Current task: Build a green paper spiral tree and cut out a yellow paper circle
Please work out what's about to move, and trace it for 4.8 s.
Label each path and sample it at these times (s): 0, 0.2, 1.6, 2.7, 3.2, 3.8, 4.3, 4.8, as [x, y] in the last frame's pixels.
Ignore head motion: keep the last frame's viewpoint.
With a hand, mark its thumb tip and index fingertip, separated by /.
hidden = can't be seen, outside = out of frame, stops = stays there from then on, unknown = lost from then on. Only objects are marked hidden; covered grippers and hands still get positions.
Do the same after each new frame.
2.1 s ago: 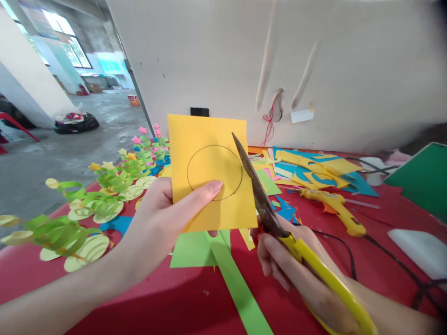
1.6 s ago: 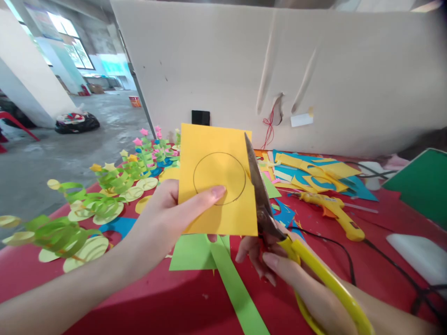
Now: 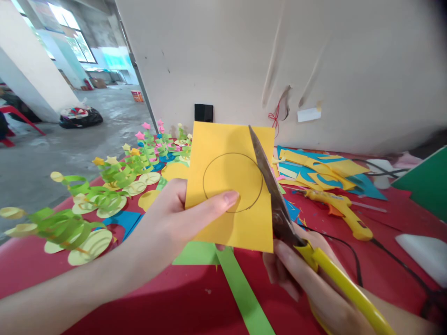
yellow paper with drawn circle: [232, 183] [232, 179] [237, 190] [234, 193] [233, 194] [236, 185] [235, 185] [227, 177]
left hand: [235, 198]/[244, 189] [236, 194]/[244, 195] [240, 202]/[247, 215] [228, 204]/[220, 215] [228, 206]/[220, 219] [237, 196]/[236, 216] [235, 197]/[235, 215] [218, 189]/[227, 189]
right hand: [270, 237]/[261, 245] [268, 235]/[260, 244] [270, 242]/[260, 245] [273, 249]/[261, 247] [271, 246]/[259, 245] [272, 252]/[255, 242] [271, 252]/[255, 244] [273, 260]/[255, 246]

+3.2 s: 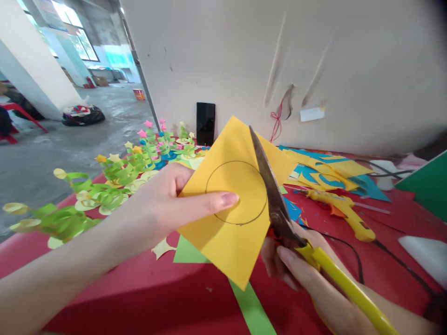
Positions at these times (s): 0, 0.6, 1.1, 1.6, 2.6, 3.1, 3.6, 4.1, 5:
yellow paper with drawn circle: [236, 193] [239, 184] [238, 184] [231, 175] [239, 185] [239, 185] [239, 183] [260, 176] [244, 164]
yellow-handled scissors: [289, 236] [293, 238] [293, 239] [291, 234] [295, 239] [293, 239] [294, 240] [306, 231] hidden
left hand: [231, 204]/[223, 218] [240, 194]/[239, 215] [239, 196]/[238, 214] [222, 187]/[230, 187] [241, 195]/[244, 210] [240, 195]/[242, 208] [240, 195]/[243, 209] [244, 196]/[248, 167] [236, 179]/[244, 199]
right hand: [274, 245]/[261, 244] [274, 252]/[257, 242] [274, 251]/[257, 243] [276, 260]/[258, 245] [270, 253]/[258, 247] [276, 253]/[273, 265] [276, 256]/[262, 249] [280, 251]/[265, 240] unknown

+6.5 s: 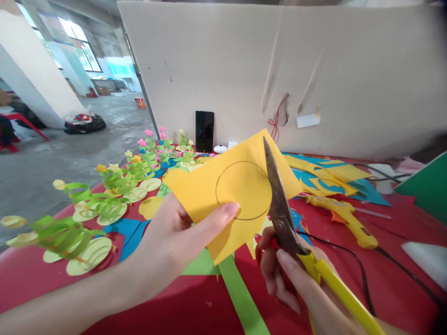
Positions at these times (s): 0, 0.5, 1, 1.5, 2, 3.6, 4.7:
left hand: [232, 209]/[239, 205] [227, 197]/[222, 228] [231, 205]/[240, 212] [233, 207]/[242, 211] [230, 204]/[234, 226] [225, 195]/[222, 217] [219, 191]/[203, 211]
right hand: [269, 245]/[258, 245] [267, 255]/[254, 246] [269, 253]/[254, 244] [268, 255]/[255, 247] [268, 258]/[255, 245] [270, 256]/[255, 247] [269, 262]/[251, 248]

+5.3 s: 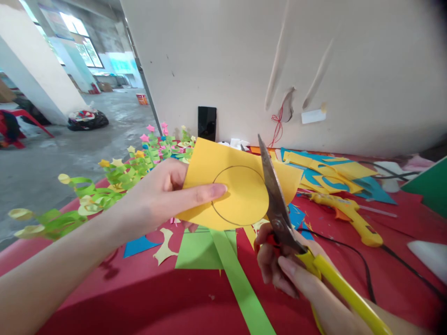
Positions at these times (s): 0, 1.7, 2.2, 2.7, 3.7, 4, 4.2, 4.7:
yellow paper with drawn circle: [237, 189] [235, 175] [235, 175] [239, 186] [240, 185] [239, 184] [238, 183] [234, 179]
left hand: [227, 195]/[220, 211] [239, 192]/[242, 191] [244, 192]/[213, 234] [245, 203]/[234, 244] [243, 205]/[216, 251] [240, 204]/[217, 242] [240, 205]/[211, 246] [236, 203]/[204, 238]

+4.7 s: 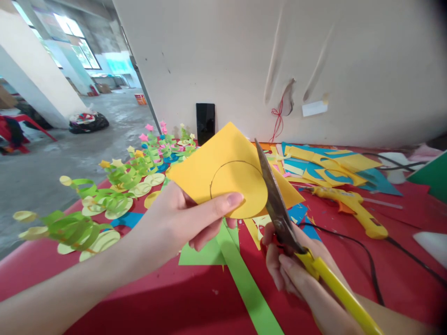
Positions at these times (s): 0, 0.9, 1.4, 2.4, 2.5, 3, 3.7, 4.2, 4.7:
yellow paper with drawn circle: [233, 175] [225, 171] [223, 168] [226, 177] [227, 177] [225, 176] [222, 176] [225, 175] [229, 173]
left hand: [236, 199]/[203, 235] [234, 194]/[217, 217] [228, 192]/[209, 212] [234, 204]/[217, 215] [232, 204]/[217, 216] [232, 201]/[215, 211] [223, 200]/[219, 201] [226, 193]/[216, 205] [243, 202]/[227, 232]
right hand: [269, 252]/[263, 249] [268, 243]/[264, 257] [265, 248]/[260, 249] [262, 243]/[257, 252] [264, 244]/[257, 253] [265, 244]/[262, 256] [265, 244]/[267, 260] [263, 242]/[260, 255] [267, 240]/[261, 257]

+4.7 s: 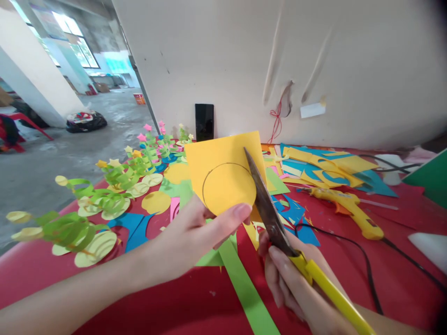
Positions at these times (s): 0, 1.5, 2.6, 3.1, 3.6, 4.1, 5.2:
yellow paper with drawn circle: [227, 174] [235, 183] [236, 179] [235, 176] [234, 174] [235, 175] [239, 180]
left hand: [241, 203]/[225, 234] [245, 207]/[229, 255] [242, 203]/[221, 248] [241, 204]/[210, 235] [237, 203]/[209, 232] [236, 203]/[202, 231] [241, 208]/[205, 236]
right hand: [264, 241]/[259, 258] [261, 248]/[252, 246] [262, 244]/[259, 254] [264, 244]/[259, 253] [264, 245]/[257, 257] [259, 251]/[249, 248] [262, 246]/[255, 248]

